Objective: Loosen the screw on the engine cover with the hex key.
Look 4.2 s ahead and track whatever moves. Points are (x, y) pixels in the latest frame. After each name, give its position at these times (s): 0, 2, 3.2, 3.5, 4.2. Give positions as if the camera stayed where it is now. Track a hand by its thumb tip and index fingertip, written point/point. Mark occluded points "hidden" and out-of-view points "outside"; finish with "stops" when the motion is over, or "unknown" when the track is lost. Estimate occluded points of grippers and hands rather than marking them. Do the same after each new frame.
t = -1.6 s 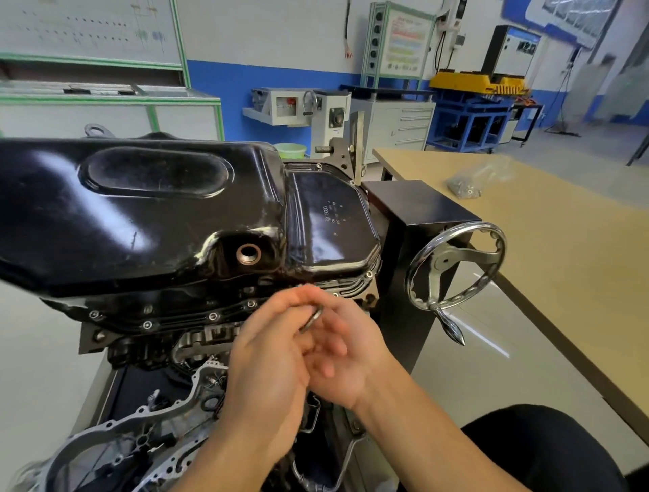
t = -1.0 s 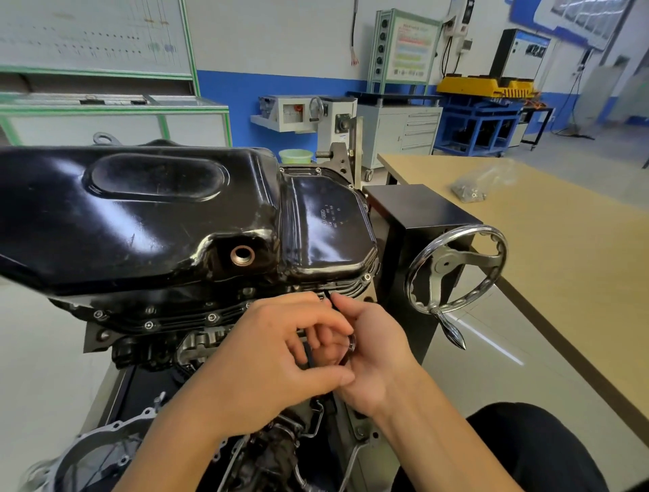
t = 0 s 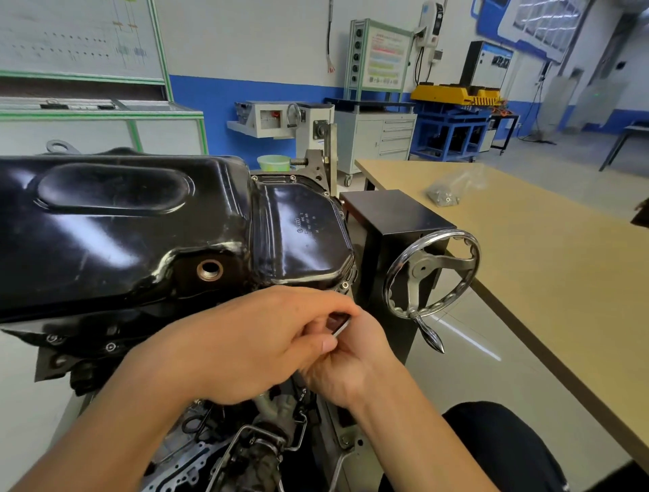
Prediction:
black L-shaped hex key: (341, 327) (363, 312) (383, 285) (383, 279) hidden
left hand: (339, 335)/(377, 311) (344, 287)/(351, 283) (401, 313)/(405, 285) (409, 305)/(395, 285) (390, 264)/(339, 260)
right hand: (308, 305)/(307, 300) (341, 282)/(349, 296) (357, 267)/(355, 267) (356, 274)/(369, 273) (354, 265)/(367, 267)

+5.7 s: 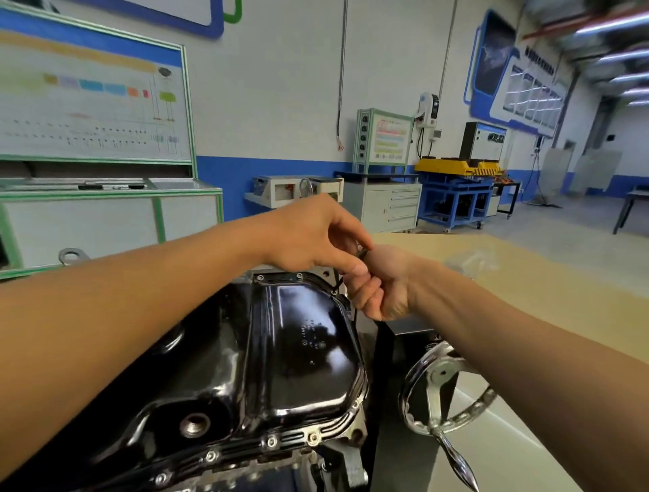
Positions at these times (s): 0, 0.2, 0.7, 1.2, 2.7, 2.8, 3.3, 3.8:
black L-shaped hex key: (352, 265) (337, 277) (361, 266) (356, 267) (342, 251) (341, 247) (300, 250) (301, 257)
left hand: (361, 268)/(373, 248) (355, 260)/(371, 245) (361, 269)/(377, 251) (364, 275)/(369, 258) (359, 253)/(369, 257) (347, 228)/(359, 233) (311, 219)/(322, 223) (323, 219)/(318, 230)
right hand: (342, 269)/(361, 272) (335, 262)/(354, 271) (343, 261)/(360, 272) (338, 262)/(358, 278) (333, 251)/(348, 262) (332, 234)/(336, 261) (302, 235)/(299, 243) (306, 242)/(304, 252)

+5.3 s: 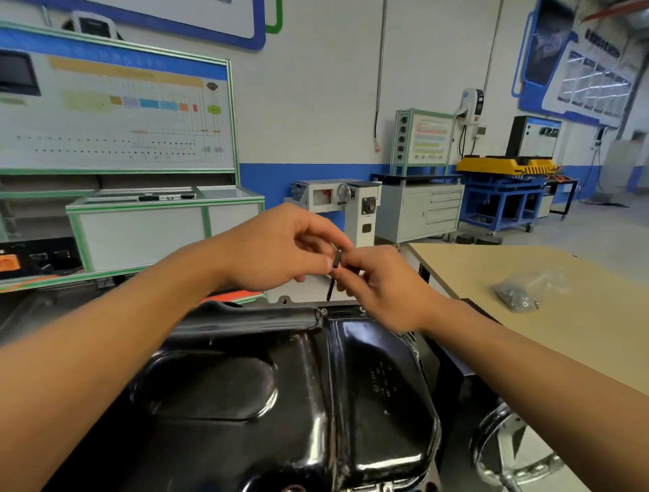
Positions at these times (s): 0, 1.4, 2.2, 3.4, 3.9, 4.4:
black L-shaped hex key: (334, 274) (293, 274) hidden (282, 274) (287, 273) (285, 284)
left hand: (329, 263)/(357, 254) (313, 240)/(312, 236) (312, 268)/(265, 292) (304, 251)/(305, 251) (286, 244)/(302, 250) (295, 269)/(301, 261)
right hand: (332, 267)/(344, 286) (291, 280)/(299, 292) (290, 285)/(292, 296) (276, 291)/(270, 291) (268, 291)/(274, 298) (268, 295)/(277, 302)

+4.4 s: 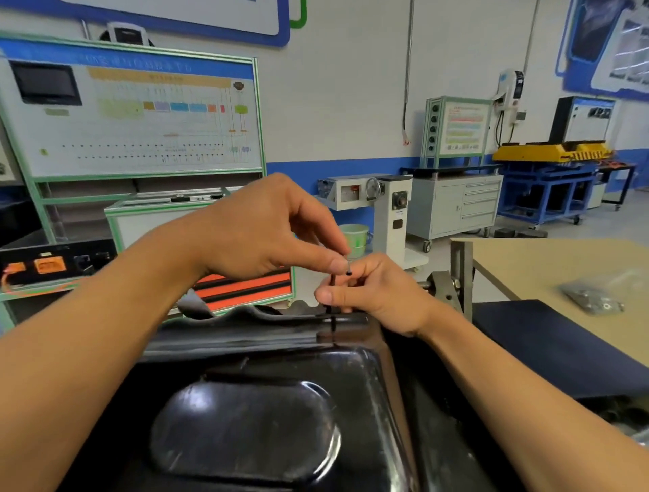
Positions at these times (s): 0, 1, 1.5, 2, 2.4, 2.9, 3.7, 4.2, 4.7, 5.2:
black L-shaped hex key: (334, 284) (330, 274) (334, 268) (329, 279) (328, 266) (327, 273) (330, 278) (324, 267) (329, 274) (329, 286)
left hand: (348, 265)/(354, 255) (344, 246)/(337, 248) (324, 244)/(348, 239) (368, 275)/(341, 260) (347, 217)/(340, 249) (345, 247)/(330, 246) (340, 254)/(346, 248) (322, 215)/(333, 226) (336, 234)/(362, 227) (334, 254)/(355, 246)
right hand: (312, 297)/(323, 306) (316, 287)/(324, 305) (320, 287)/(326, 308) (322, 287)/(308, 288) (325, 288)/(311, 289) (329, 286)/(311, 275) (329, 286)/(314, 294) (325, 287)/(311, 300) (328, 284)/(317, 300) (331, 284)/(320, 303)

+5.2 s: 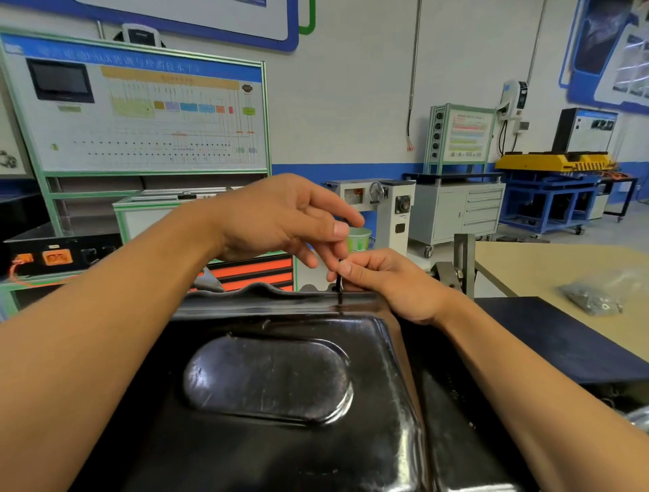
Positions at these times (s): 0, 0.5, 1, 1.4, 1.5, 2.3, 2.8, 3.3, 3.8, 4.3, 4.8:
black L-shaped hex key: (340, 266) (335, 259) (337, 255) (339, 256) (339, 257) (341, 254) (337, 246) (336, 250) (340, 254) (336, 256) (333, 250)
left hand: (347, 233)/(366, 227) (354, 218)/(331, 239) (351, 230)/(338, 228) (349, 221)/(360, 223) (348, 232)/(360, 234) (363, 225)/(361, 241) (333, 202)/(331, 220) (327, 215)/(348, 223) (353, 219)/(366, 227) (360, 225)/(355, 231) (338, 206)/(335, 220)
right hand: (340, 267)/(329, 284) (336, 269)/(322, 286) (338, 266)/(322, 286) (338, 264)/(324, 284) (338, 265)/(325, 285) (340, 264)/(325, 282) (337, 262)/(321, 284) (338, 263)/(324, 287) (334, 263)/(324, 283) (328, 254)/(325, 260) (324, 260)/(324, 268)

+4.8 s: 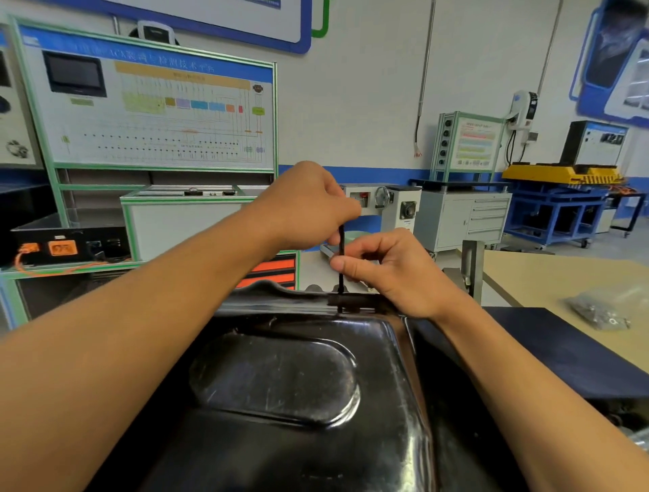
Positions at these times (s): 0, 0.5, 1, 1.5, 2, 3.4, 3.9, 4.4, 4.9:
left hand: (348, 206)/(345, 220) (363, 211)/(327, 228) (367, 207)/(366, 203) (342, 200)/(325, 220) (353, 211)/(333, 217) (363, 222)/(341, 232) (359, 195)/(366, 201) (383, 225)/(342, 234) (339, 200)/(320, 212)
right hand: (332, 259)/(332, 268) (335, 257)/(347, 272) (336, 255)/(352, 278) (333, 261)/(341, 283) (335, 258)/(338, 280) (333, 262)/(343, 284) (335, 257)/(343, 279) (335, 262)/(336, 285) (336, 262)/(332, 279)

